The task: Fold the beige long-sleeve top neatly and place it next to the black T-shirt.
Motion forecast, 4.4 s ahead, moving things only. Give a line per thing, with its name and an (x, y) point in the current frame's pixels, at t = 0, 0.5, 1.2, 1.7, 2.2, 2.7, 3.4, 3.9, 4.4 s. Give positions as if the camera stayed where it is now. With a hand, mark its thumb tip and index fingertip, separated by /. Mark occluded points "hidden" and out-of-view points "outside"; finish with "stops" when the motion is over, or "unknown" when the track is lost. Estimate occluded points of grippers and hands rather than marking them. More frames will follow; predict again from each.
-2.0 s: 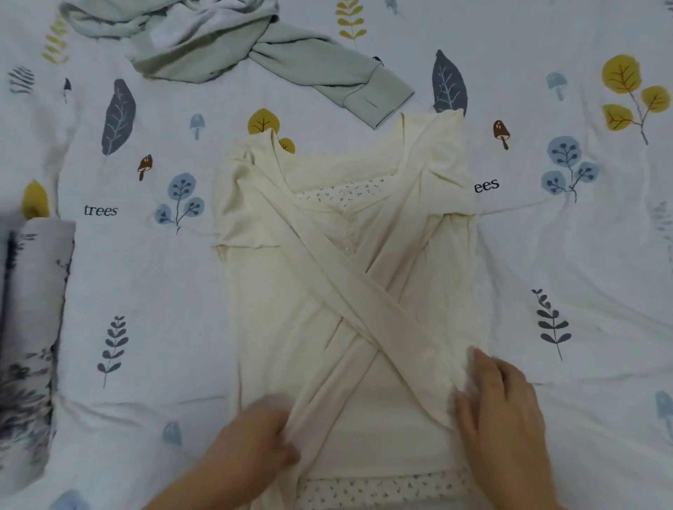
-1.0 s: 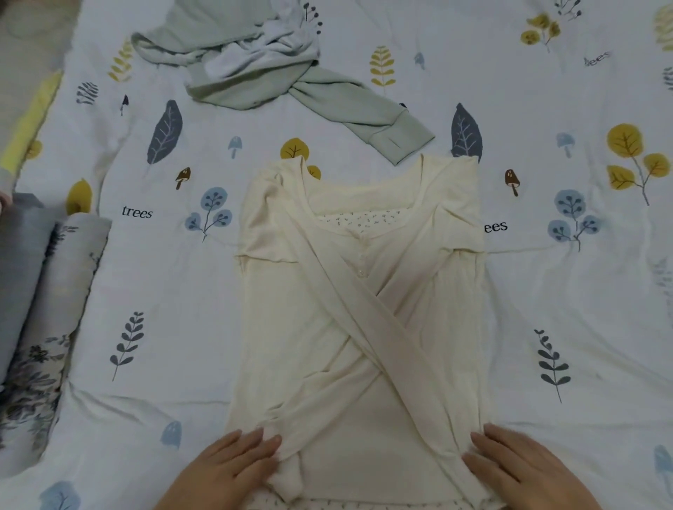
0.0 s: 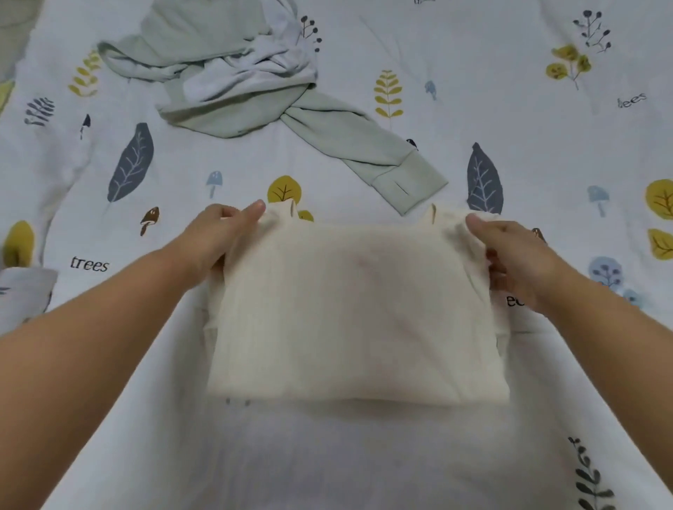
beige long-sleeve top: (357, 310) (354, 309) (357, 305) (354, 429) (353, 434) (302, 460) (258, 411) (267, 411) (262, 426)
left hand: (265, 206)/(252, 217) (295, 249)/(282, 206) (249, 402)/(295, 351) outside/(286, 467) (345, 490)/(346, 433) (372, 386)/(416, 372) (199, 335)/(199, 336) (216, 421)/(177, 383) (232, 429)/(195, 371)
right hand: (457, 223)/(459, 237) (394, 281)/(409, 231) (455, 412)/(414, 343) (453, 495)/(424, 437) (471, 445)/(511, 420) (373, 478)/(363, 404) outside/(238, 464) outside/(273, 459) (286, 426)/(324, 385)

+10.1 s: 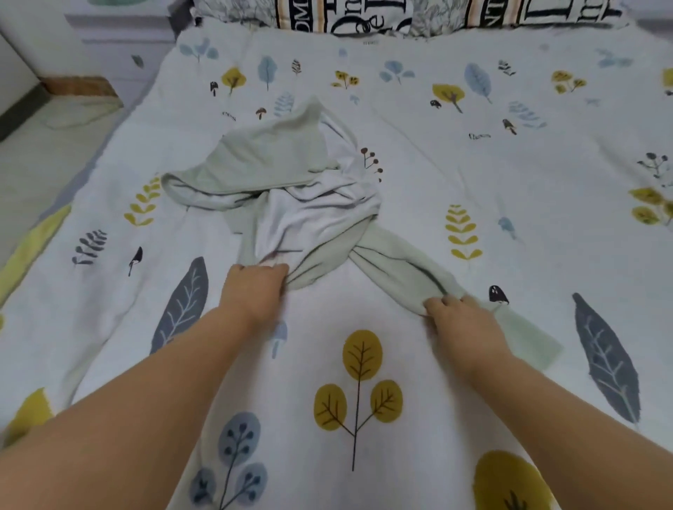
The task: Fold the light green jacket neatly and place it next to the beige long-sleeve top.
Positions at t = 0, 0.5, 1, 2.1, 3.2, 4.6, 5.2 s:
light green zip jacket: (305, 210) (325, 266) hidden hidden hidden hidden hidden
left hand: (274, 290)/(281, 281) (358, 421)/(371, 384) unknown
right hand: (434, 313)/(429, 302) (464, 465)/(451, 420) unknown

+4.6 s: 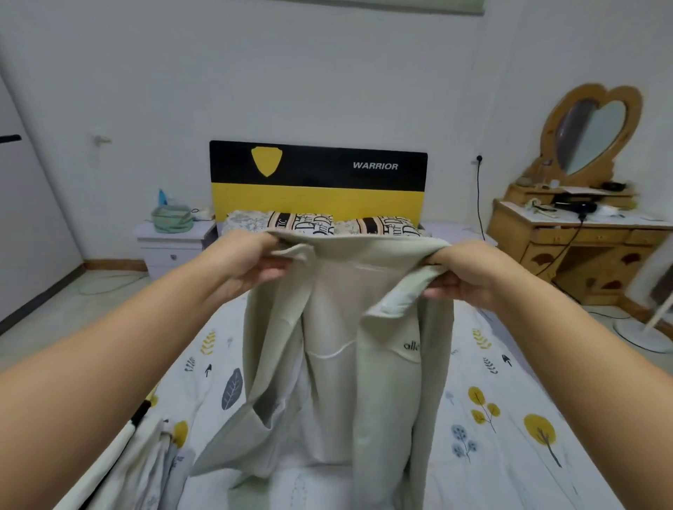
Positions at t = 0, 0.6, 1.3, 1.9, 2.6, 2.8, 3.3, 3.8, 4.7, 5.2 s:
light green zip jacket: (342, 368) (357, 326) (349, 426) (339, 420) (334, 454) (337, 445) (332, 469) (332, 466) (331, 468) (333, 462)
left hand: (276, 250)/(289, 244) (255, 169)/(263, 182) (305, 342)/(293, 349) (305, 357)/(296, 363) (320, 430)/(312, 427) (321, 406)/(319, 407) outside/(297, 477) outside outside outside
right hand: (426, 267)/(419, 268) (487, 199)/(469, 208) (406, 359)/(424, 370) (373, 359)/(384, 367) (363, 430)/(364, 419) (356, 408)/(358, 396) (371, 505)/(387, 472) outside/(378, 505) outside outside

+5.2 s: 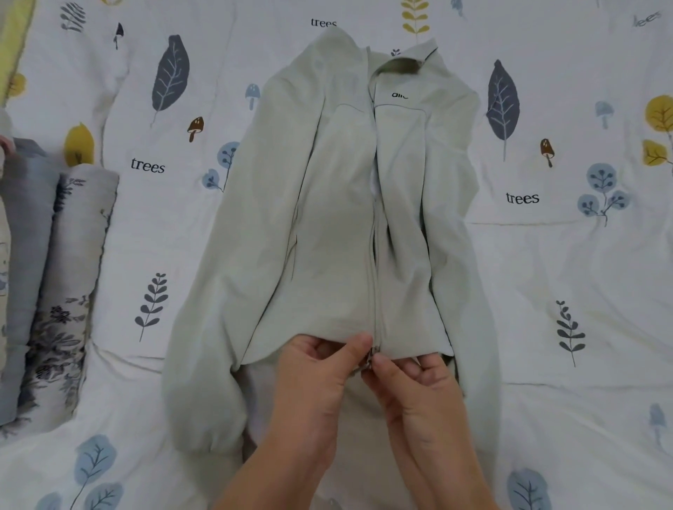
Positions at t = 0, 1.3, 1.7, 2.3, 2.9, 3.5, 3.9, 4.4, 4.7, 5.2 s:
light green zip jacket: (352, 216) (348, 220) (347, 222) (351, 226) (349, 230) (357, 226) (369, 199) (367, 181) (365, 177) (366, 174)
left hand: (374, 339)/(371, 323) (354, 348)/(356, 351) (361, 356)/(351, 348) (339, 360)/(314, 369) (363, 316)/(358, 319) (385, 193)/(380, 185) (372, 208)/(365, 205) (388, 135)/(380, 138) (380, 137)/(371, 139) (394, 103)/(379, 111)
right hand: (371, 364)/(379, 325) (347, 374)/(358, 375) (363, 349)/(370, 371) (381, 277)/(380, 302) (375, 230)/(401, 231) (377, 174)/(404, 180) (403, 110)/(431, 113) (393, 89)/(407, 88) (394, 61)/(398, 44) (408, 50)/(406, 47)

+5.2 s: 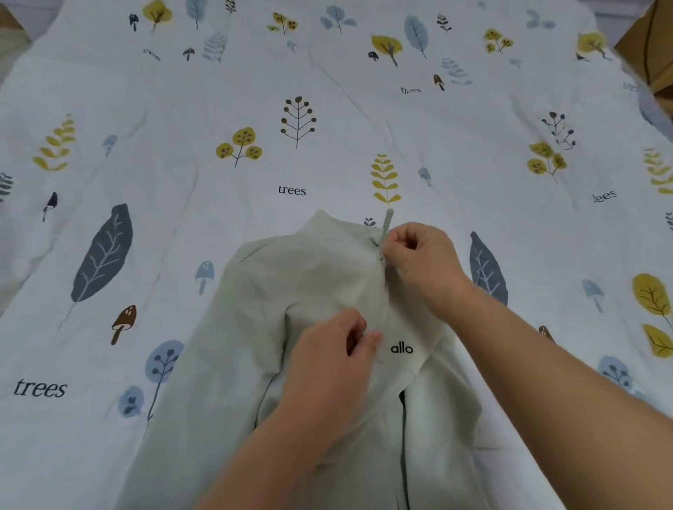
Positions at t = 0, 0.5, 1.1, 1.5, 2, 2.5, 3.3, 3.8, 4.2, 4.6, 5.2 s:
light green zip jacket: (342, 410) (335, 399) (343, 397) (340, 404) (340, 422) (349, 422) (338, 450) (340, 423) (340, 423) (341, 410) (344, 401)
left hand: (374, 325)/(357, 351) (273, 309)/(248, 303) (195, 302)/(162, 291) (268, 405)/(237, 396) outside outside outside outside (333, 409)/(328, 345) (327, 398)/(316, 365) (287, 268)/(296, 240)
right hand: (385, 246)/(383, 251) (420, 272)/(448, 264) (470, 269)/(489, 264) (519, 383)/(514, 359) outside outside outside outside (364, 281)/(359, 290) (353, 253)/(356, 254) (403, 252)/(389, 219)

